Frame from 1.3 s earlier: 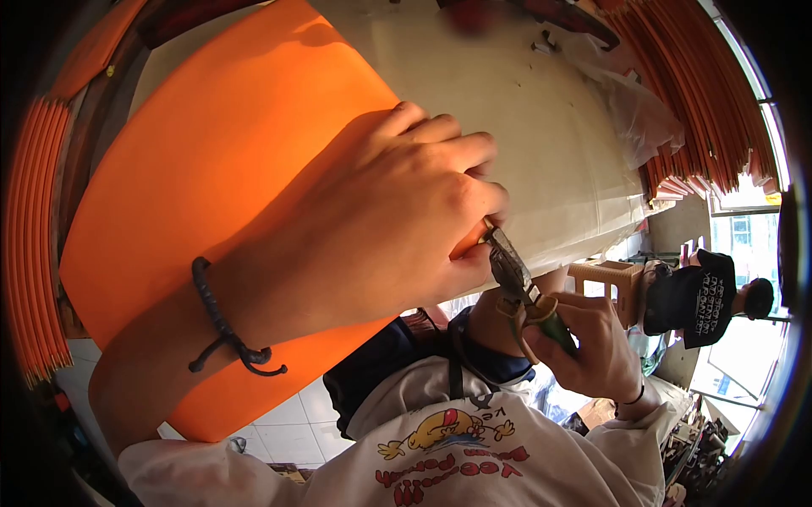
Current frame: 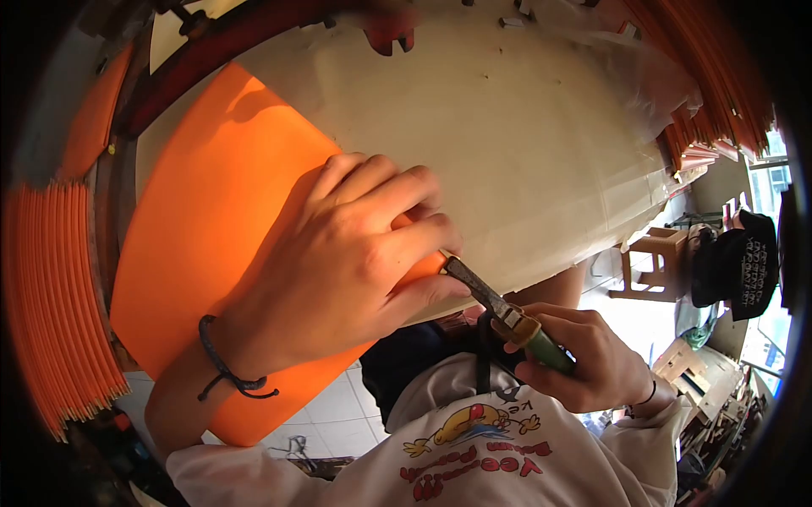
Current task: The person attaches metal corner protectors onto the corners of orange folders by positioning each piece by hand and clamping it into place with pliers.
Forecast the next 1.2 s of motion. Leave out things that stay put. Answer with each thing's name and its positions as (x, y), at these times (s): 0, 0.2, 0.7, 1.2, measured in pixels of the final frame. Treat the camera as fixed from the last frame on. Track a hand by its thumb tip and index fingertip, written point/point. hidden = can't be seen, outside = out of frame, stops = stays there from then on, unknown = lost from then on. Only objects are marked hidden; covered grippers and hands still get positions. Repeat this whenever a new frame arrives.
right hand: (526, 372)/(515, 347) (526, 365)/(518, 342) (533, 361)/(539, 343) (534, 349)/(532, 325)

